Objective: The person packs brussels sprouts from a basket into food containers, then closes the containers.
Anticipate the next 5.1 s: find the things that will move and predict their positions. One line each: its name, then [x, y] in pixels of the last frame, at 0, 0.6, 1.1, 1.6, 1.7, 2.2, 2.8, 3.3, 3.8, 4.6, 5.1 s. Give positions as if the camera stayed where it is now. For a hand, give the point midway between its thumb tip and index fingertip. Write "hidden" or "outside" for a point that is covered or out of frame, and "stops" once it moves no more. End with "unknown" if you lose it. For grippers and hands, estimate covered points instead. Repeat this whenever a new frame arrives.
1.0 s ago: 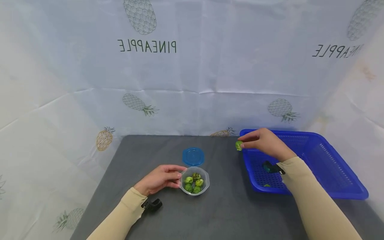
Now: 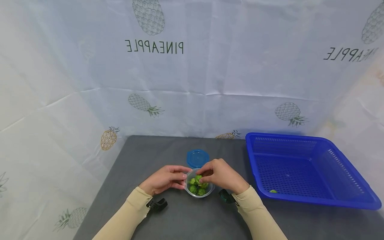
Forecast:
pale green brussels sprout: [273, 192] [273, 192] [273, 192] [273, 192] [273, 192] [273, 192] [273, 192] [273, 190] [272, 190] [270, 166] [230, 162]
right hand: [197, 180] [197, 181] [201, 169] [203, 166] [206, 165] [261, 159] [271, 189] [274, 194] [275, 194] [271, 166] [231, 164]

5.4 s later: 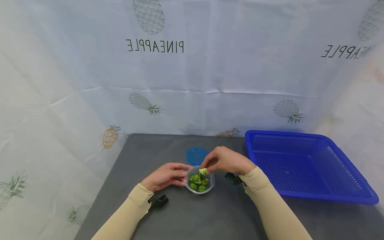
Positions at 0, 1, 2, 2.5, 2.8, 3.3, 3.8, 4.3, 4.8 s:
pale green brussels sprout: [203, 171] [206, 182] [206, 182] [206, 182] [206, 182] [206, 182] [206, 182] hidden hidden
blue plastic lid: [197, 156] [197, 156] [197, 156] [199, 156] [199, 154] [198, 151] [198, 166] [199, 174] [199, 178]
left hand: [188, 173] [189, 172] [186, 155] [188, 155] [188, 151] [184, 150] [186, 161] [188, 169] [188, 172]
right hand: [205, 173] [203, 175] [210, 156] [209, 156] [210, 153] [211, 148] [210, 163] [212, 170] [211, 174]

